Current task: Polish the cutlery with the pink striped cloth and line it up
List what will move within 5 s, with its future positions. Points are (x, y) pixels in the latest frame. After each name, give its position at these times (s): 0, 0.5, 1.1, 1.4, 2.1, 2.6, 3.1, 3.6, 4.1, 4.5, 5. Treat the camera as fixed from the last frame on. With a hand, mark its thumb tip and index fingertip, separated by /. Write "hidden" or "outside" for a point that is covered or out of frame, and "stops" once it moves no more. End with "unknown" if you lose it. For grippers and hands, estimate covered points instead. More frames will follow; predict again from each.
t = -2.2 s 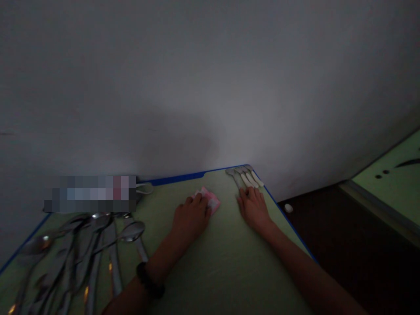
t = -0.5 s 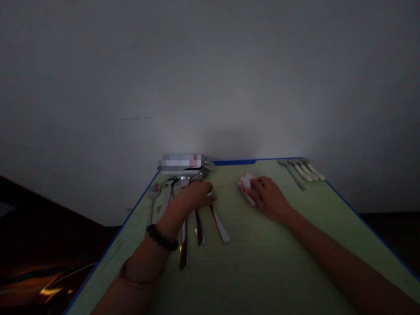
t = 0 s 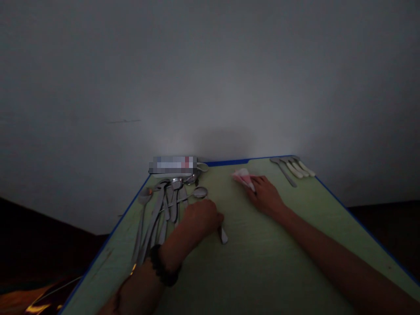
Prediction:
pink striped cloth: (244, 179) (243, 177) (241, 179) (240, 178) (240, 178) (217, 205) (236, 208) (250, 210) (230, 211) (228, 215) (235, 199)
round-bowled steel spoon: (188, 199) (188, 199) (188, 199) (188, 199) (188, 199) (188, 199) (193, 195) (198, 195) (201, 201) (194, 184) (213, 186)
steel table knife: (219, 224) (205, 217) (188, 209) (208, 218) (213, 222) (213, 220) (228, 219) (241, 214) (228, 229) (210, 226) (207, 233)
right hand: (247, 189)/(245, 181) (253, 184)/(251, 183) (251, 185)/(247, 179) (249, 184)/(247, 180) (250, 185)/(245, 176) (210, 221)/(215, 202) (229, 224)/(226, 210) (246, 218)/(246, 209) (225, 212)/(230, 211) (218, 224)/(225, 211) (236, 204)/(236, 195)

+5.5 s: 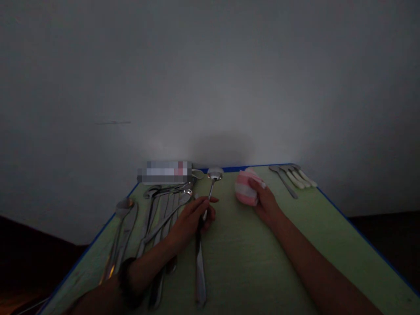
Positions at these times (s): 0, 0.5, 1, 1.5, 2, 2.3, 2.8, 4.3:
pink striped cloth: (248, 187) (244, 189) (240, 192) (239, 192) (248, 182) (240, 184) (249, 181) (251, 183)
round-bowled steel spoon: (210, 194) (211, 194) (120, 219) (167, 200) (221, 190) (225, 195) (222, 193) (225, 197)
left hand: (211, 202)/(217, 200) (209, 201)/(216, 205) (140, 201)/(148, 195) (173, 203)/(179, 198) (207, 197)/(213, 192) (213, 201)/(214, 196) (215, 203)/(217, 199) (218, 210)/(216, 215)
right hand: (250, 181)/(247, 178) (251, 181)/(245, 181) (246, 185)/(240, 182) (244, 185)/(239, 183) (250, 182)/(249, 177) (249, 180)/(245, 173) (269, 179)/(252, 175) (254, 183)/(246, 183)

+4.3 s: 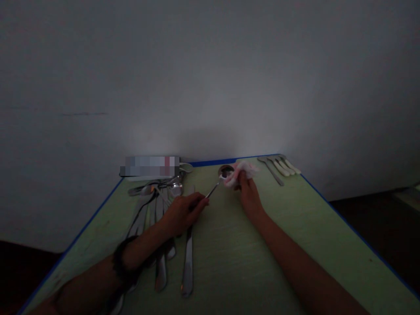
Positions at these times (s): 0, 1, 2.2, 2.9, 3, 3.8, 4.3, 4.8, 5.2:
pink striped cloth: (240, 173) (239, 176) (236, 181) (232, 185) (233, 185) (232, 186) (234, 182) (241, 179) (243, 178)
round-bowled steel spoon: (214, 188) (218, 191) (216, 196) (216, 195) (217, 194) (215, 200) (218, 195) (223, 192) (221, 190)
left hand: (207, 201)/(206, 207) (209, 203)/(212, 201) (207, 207)/(203, 215) (207, 205)/(210, 202) (207, 205)/(212, 197) (205, 206)/(211, 201) (205, 206)/(212, 206) (205, 209)/(217, 206) (207, 204)/(216, 195)
right hand: (242, 173)/(234, 173) (238, 177)/(236, 175) (234, 180)/(230, 184) (232, 183)/(228, 182) (232, 185)/(231, 181) (230, 191)/(231, 181) (234, 179)/(227, 181) (240, 177)/(239, 175) (243, 174)/(239, 175)

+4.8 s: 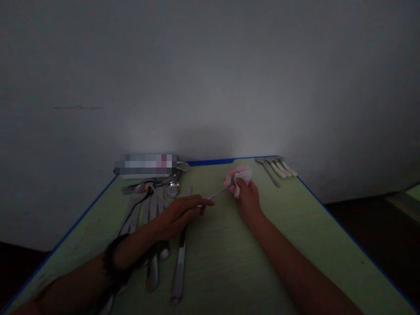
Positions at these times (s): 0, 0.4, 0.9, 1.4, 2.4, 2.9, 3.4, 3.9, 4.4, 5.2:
pink striped cloth: (238, 180) (240, 179) (241, 180) (242, 180) (239, 178) (236, 181) (246, 172) (239, 174) stops
left hand: (201, 209)/(213, 206) (203, 205)/(212, 195) (206, 213)/(212, 195) (208, 216)/(211, 192) (208, 217)/(223, 209) (206, 218)/(222, 211) (206, 219)/(221, 213) (203, 215)/(218, 211) (205, 220)/(221, 216) (206, 219)/(220, 218)
right hand: (237, 178)/(236, 176) (240, 175)/(236, 176) (244, 173)/(239, 174) (244, 173)/(239, 174) (238, 175)/(236, 175) (239, 175)/(232, 178) (252, 172)/(245, 174) (235, 179)/(237, 174) (239, 175)/(232, 179) (244, 172)/(235, 174)

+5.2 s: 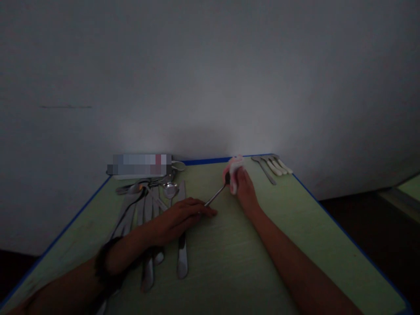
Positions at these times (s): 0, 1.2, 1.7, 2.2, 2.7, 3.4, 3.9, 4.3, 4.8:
pink striped cloth: (234, 172) (227, 182) (239, 174) (232, 180) (235, 177) (237, 178) (227, 185) (230, 182) (234, 183)
round-bowled steel spoon: (217, 193) (216, 191) (216, 184) (216, 193) (217, 192) (217, 195) (216, 190) (217, 192) (215, 194)
left hand: (201, 218)/(215, 217) (202, 214)/(211, 215) (198, 201)/(206, 192) (200, 211)/(212, 194) (199, 211)/(212, 194) (200, 211)/(212, 195) (200, 211)/(212, 193) (200, 211)/(213, 194) (195, 202)/(203, 196)
right hand: (239, 170)/(231, 173) (229, 176)/(223, 179) (251, 167)/(235, 165) (234, 175)/(229, 177) (233, 174)/(230, 176) (237, 173)/(230, 180) (224, 179)/(219, 184) (230, 175)/(224, 180) (231, 190)/(227, 185)

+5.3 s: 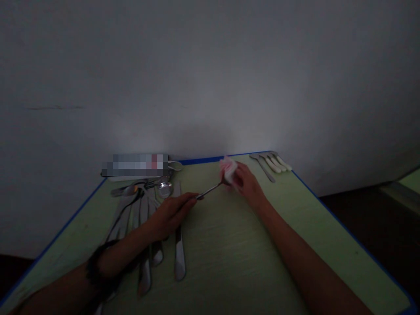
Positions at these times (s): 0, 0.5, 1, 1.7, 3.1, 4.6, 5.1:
pink striped cloth: (227, 188) (223, 193) (230, 181) (222, 184) (227, 178) (221, 182) (211, 186)
round-bowled steel spoon: (212, 189) (210, 202) (212, 192) (211, 192) (215, 192) (218, 186) (212, 184)
left hand: (195, 202)/(201, 199) (195, 208)/(203, 203) (194, 200)/(200, 198) (199, 207)/(202, 207) (201, 211)/(197, 217) (197, 208)/(197, 211) (193, 200)/(190, 204)

